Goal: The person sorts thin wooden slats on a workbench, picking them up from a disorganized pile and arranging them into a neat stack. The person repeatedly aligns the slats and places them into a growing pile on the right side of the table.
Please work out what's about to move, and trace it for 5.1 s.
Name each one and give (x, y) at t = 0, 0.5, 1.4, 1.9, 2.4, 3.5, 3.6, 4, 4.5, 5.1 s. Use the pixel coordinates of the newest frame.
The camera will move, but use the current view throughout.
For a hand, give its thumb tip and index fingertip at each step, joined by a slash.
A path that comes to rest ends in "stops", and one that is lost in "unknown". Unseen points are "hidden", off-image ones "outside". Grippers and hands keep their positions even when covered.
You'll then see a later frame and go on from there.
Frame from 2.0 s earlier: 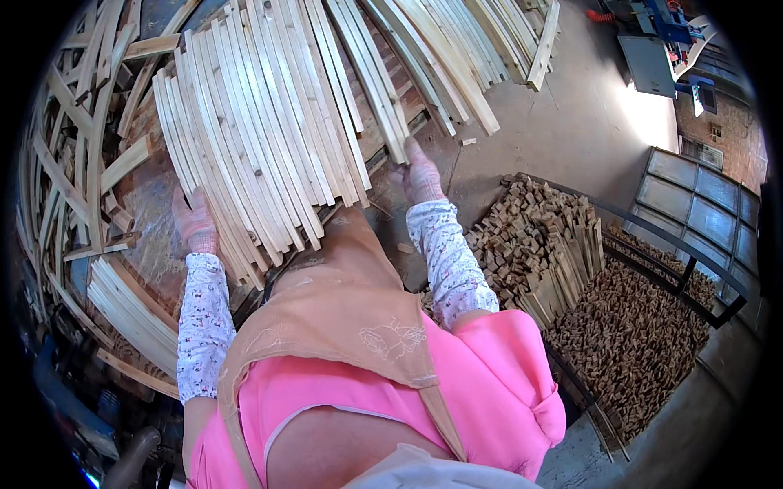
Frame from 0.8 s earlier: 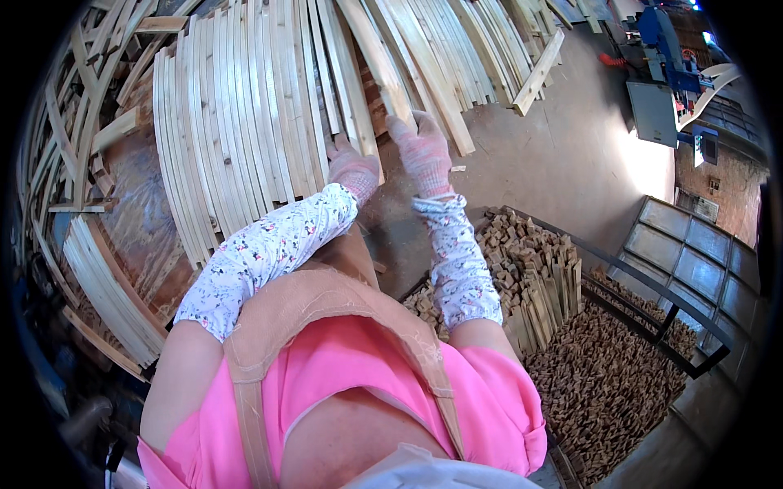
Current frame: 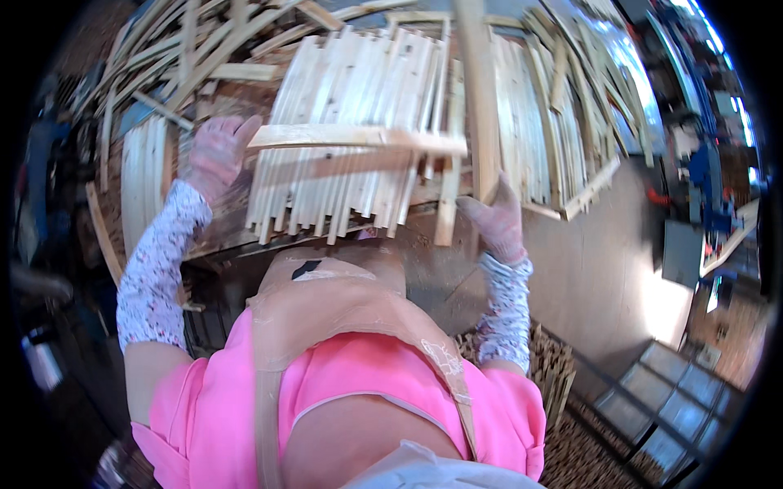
bundle of pale curved slats: (346, 120) (346, 120) (346, 120) (346, 120) (346, 120) (346, 120) (346, 120) (346, 120) (358, 136) (370, 144)
long pale wooden slat: (478, 86) (286, 116) (524, 87) (542, 106) (538, 115) (539, 123) (539, 123) (539, 123) (539, 123) hidden
thin pale wooden slat: (355, 137) outside outside hidden hidden hidden hidden hidden hidden hidden
greenish curved wooden slat: hidden hidden (486, 110) (486, 110) (486, 110) (468, 111) (473, 110) (512, 118) (520, 120) (520, 120)
left hand: (244, 142)/(261, 120) (282, 116)/(285, 107) (372, 140)/(377, 104) (278, 172)/(267, 149) (278, 172)/(267, 147) (418, 186)/(419, 164) (388, 180)/(388, 159) (259, 165)/(242, 151) (282, 164)/(268, 158) (304, 120)/(288, 103)
right hand: (459, 200)/(476, 167) (321, 217)/(338, 181) (513, 149)/(526, 147) (544, 152)/(555, 149) (535, 152)/(549, 152) (468, 163)/(487, 135) (468, 162)/(486, 137) (506, 159)/(521, 139) (439, 126)/(449, 121) (442, 105)/(452, 104)

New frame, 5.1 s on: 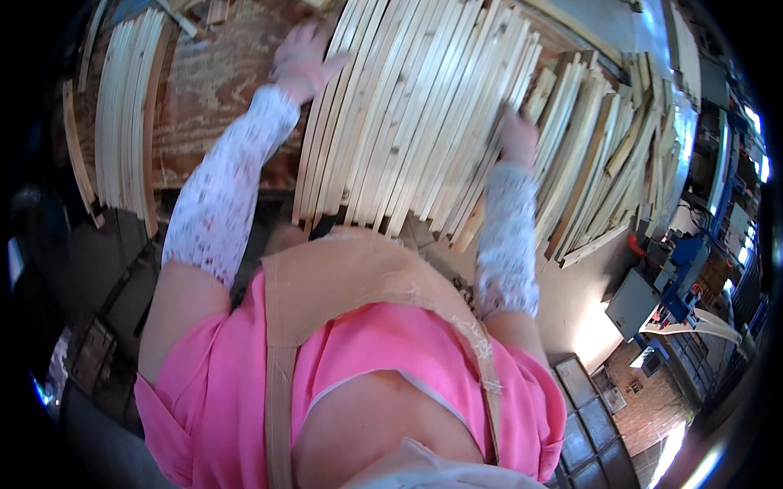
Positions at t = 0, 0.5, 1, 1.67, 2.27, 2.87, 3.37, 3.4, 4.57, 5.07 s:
bundle of pale curved slats: (410, 110) (416, 130) (532, 84) (421, 163) (391, 143) (414, 105) stops
narrow curved wooden slat: hidden hidden hidden hidden hidden hidden hidden hidden (589, 156) (655, 226)
wide knotty tan slat: hidden hidden hidden hidden hidden hidden hidden hidden (409, 96) (442, 103)
left hand: (342, 56)/(329, 28) (348, 60)/(351, 56) outside (286, 153)/(321, 116) (291, 165)/(292, 133) (405, 177)/(398, 129) (406, 161)/(389, 124) (406, 160)/(391, 124) (436, 17)/outside (483, 36)/(480, 4)
right hand: (508, 108)/(516, 106) (490, 101)/(507, 87) (673, 101)/(694, 83) (501, 191)/(513, 172) (472, 182)/(475, 171) (458, 40)/(481, 16) outside outside (510, 128)/(499, 112) (584, 170)/(606, 172)

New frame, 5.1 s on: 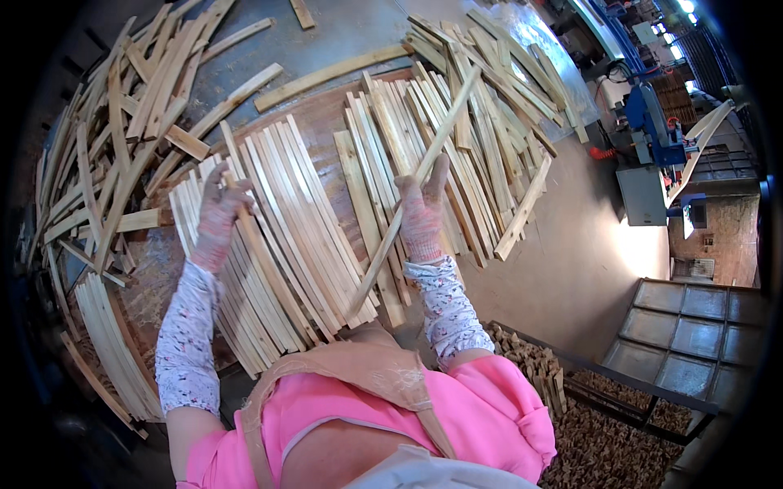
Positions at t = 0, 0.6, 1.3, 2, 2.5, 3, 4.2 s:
narrow curved wooden slat: (420, 181) (196, 367) (174, 409) (446, 190) (415, 240) stops
wide knotty tan slat: (259, 244) (199, 247) (233, 284) (184, 279) (207, 287) (226, 272) (235, 263)
left hand: (239, 183)/(231, 158) (136, 156)/(147, 143) (222, 316)/(262, 278) (188, 271)/(184, 266) (212, 288)/(207, 277) (232, 275)/(225, 259) (242, 268)/(240, 258)
right hand: (410, 182)/(441, 158) (328, 196)/(362, 159) (280, 242)/(262, 205) (450, 184)/(461, 174) (434, 217)/(446, 198) (403, 295)/(396, 298) (412, 292)/(406, 295)

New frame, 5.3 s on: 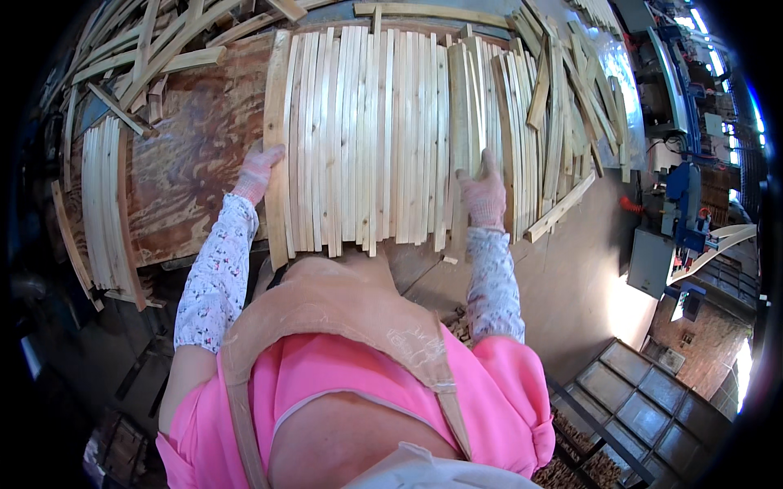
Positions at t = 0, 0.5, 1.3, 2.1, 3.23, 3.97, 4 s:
greenish curved wooden slat: (462, 134) (399, 122) hidden hidden (304, 119) stops
wide knotty tan slat: (275, 147) (259, 162) (146, 335) hidden hidden hidden hidden
reddish-streaked wooden slat: hidden hidden hidden hidden (131, 150) (195, 37) (191, 48)
left hand: (281, 149)/(283, 145) (260, 174)/(262, 168) (140, 333)/(143, 334) (127, 309)/(129, 309) (145, 184)/(146, 177) (162, 98)/(163, 81) (157, 108)/(163, 94)
right hand: (461, 173)/(488, 153) (418, 176)/(446, 151) (185, 225)/(178, 203) (161, 228)/(169, 222) (167, 69)/(171, 77) (192, 147)/(199, 144) (194, 138)/(200, 137)

